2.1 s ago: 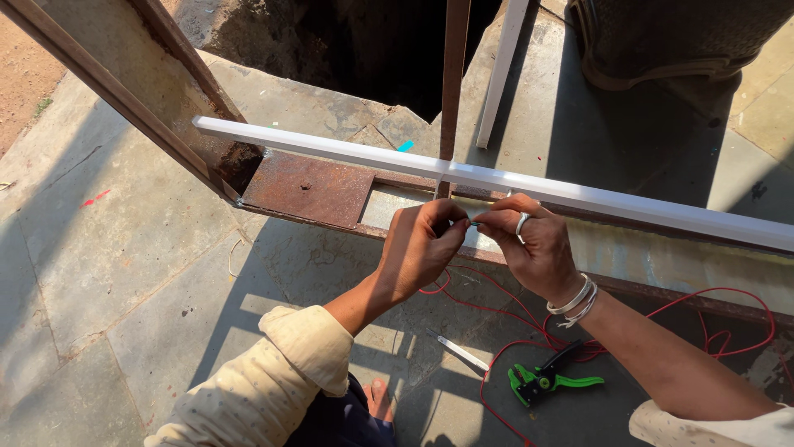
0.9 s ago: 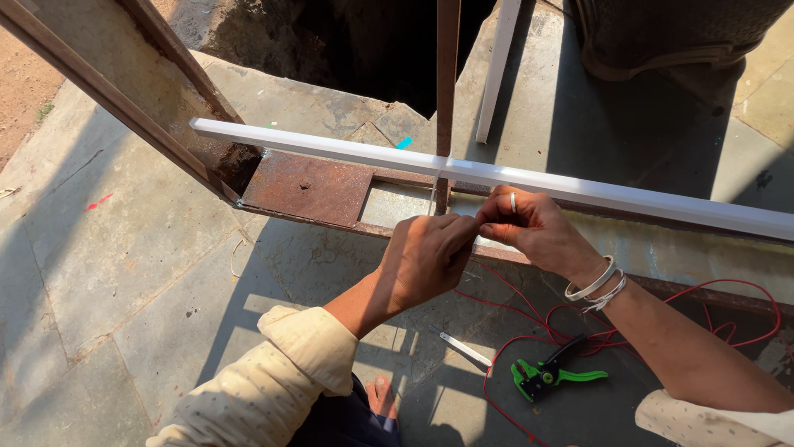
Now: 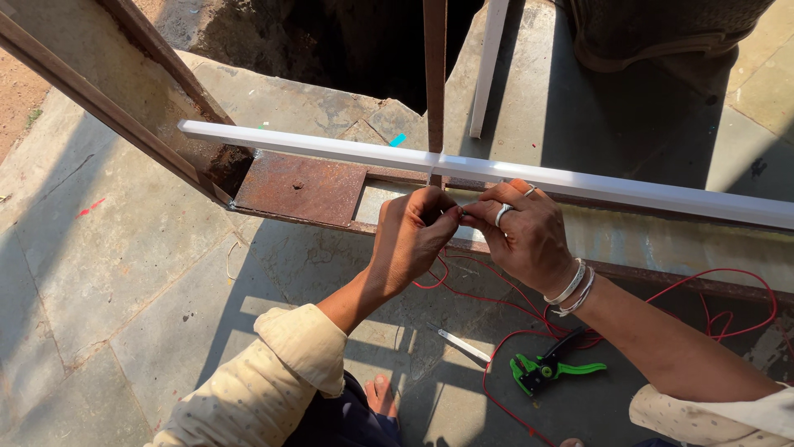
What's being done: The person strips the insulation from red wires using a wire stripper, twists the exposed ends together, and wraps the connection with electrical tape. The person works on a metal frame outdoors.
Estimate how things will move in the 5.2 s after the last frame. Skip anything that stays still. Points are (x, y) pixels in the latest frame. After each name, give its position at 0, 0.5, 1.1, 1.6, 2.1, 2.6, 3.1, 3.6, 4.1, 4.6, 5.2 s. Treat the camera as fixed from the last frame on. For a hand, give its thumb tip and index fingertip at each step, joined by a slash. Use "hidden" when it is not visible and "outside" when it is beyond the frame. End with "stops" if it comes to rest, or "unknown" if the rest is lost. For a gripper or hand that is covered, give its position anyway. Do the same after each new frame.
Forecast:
green and black wire stripper: (545, 370) (545, 370) (545, 370) (545, 370) (545, 370) (545, 370) (540, 375) (490, 360) (491, 351) (566, 295) (527, 356)
slim white utility knife: (465, 346) (465, 346) (465, 346) (465, 346) (465, 346) (465, 346) (465, 346) (465, 346) (498, 321) (532, 294) (524, 270)
roll of green electrical tape: hidden hidden hidden hidden (436, 263) (425, 243) (457, 270) (479, 287) (455, 280) (489, 327) (475, 297)
long red wire: (546, 315) (547, 317) (545, 314) (544, 315) (485, 281) (590, 304) (598, 313) (579, 316) (587, 319) (654, 321) (621, 322)
left hand: (459, 210)/(457, 216) (464, 214)/(471, 203) (464, 212)/(462, 201) (477, 236)/(472, 234) (458, 197)/(474, 207) (436, 179)/(451, 190) (485, 207)/(495, 200) (512, 226)/(524, 216) (480, 216)/(492, 210) (537, 287)/(536, 271) (518, 254)/(507, 246)
right hand: (468, 220)/(471, 210) (473, 218)/(466, 217) (480, 211)/(495, 208) (486, 194)/(500, 197) (488, 324)/(459, 311) (638, 350)/(649, 350) (545, 389)/(514, 347) (486, 374)/(495, 345) (486, 368)/(477, 344) (534, 325)/(534, 289) (522, 365)/(515, 324)

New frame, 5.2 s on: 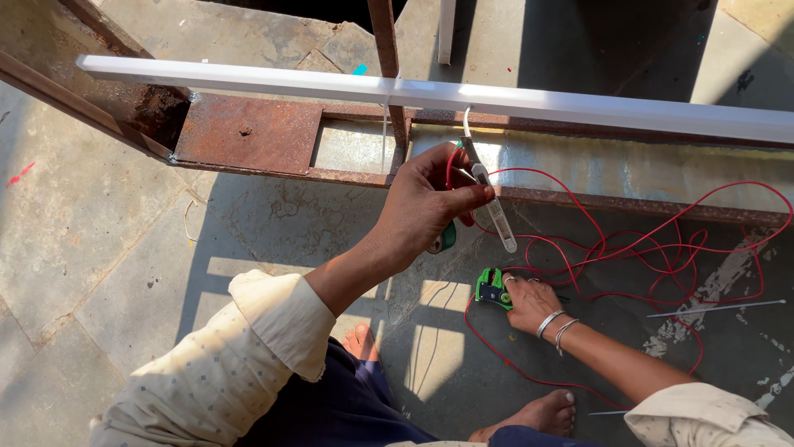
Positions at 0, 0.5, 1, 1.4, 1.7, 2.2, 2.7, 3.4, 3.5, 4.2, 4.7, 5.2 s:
green and black wire stripper: (502, 292) (487, 292) (487, 292) (487, 292) (487, 292) (487, 292) (484, 288) (535, 336) (596, 314) outside (677, 330) hidden
slim white utility knife: (494, 205) (521, 227) (524, 234) (529, 238) (423, 403) hidden hidden hidden hidden hidden hidden hidden
roll of green electrical tape: (443, 237) (471, 248) (458, 252) (445, 227) (438, 217) (435, 219) (436, 213) (437, 202) (436, 199) (501, 196) (529, 135) (522, 104)
long red wire: (595, 252) (657, 243) (637, 250) (627, 250) (606, 249) (603, 249) (584, 252) (577, 231) (587, 227) (687, 226) (650, 240) (645, 154)
left hand: (487, 188)/(476, 179) (519, 206)/(506, 205) (511, 209)/(509, 213) (490, 170)/(490, 171) (478, 157)/(476, 158) (465, 157)/(473, 144) (458, 144)/(467, 151) (449, 102)/(511, 100) (446, 96)/(503, 92) (509, 85)/(546, 108) (546, 40)/(566, 63) (528, 15)/(546, 19)
right hand: (497, 301)/(490, 261) (533, 223)/(511, 222) (516, 239)/(501, 245) (516, 264)/(491, 223) (446, 405)/(417, 417) outside (481, 303)/(479, 266) (530, 343)/(509, 331) (586, 312)/(566, 304) (790, 325)/(779, 280) (669, 310)/(657, 306) (697, 248)/(705, 230)

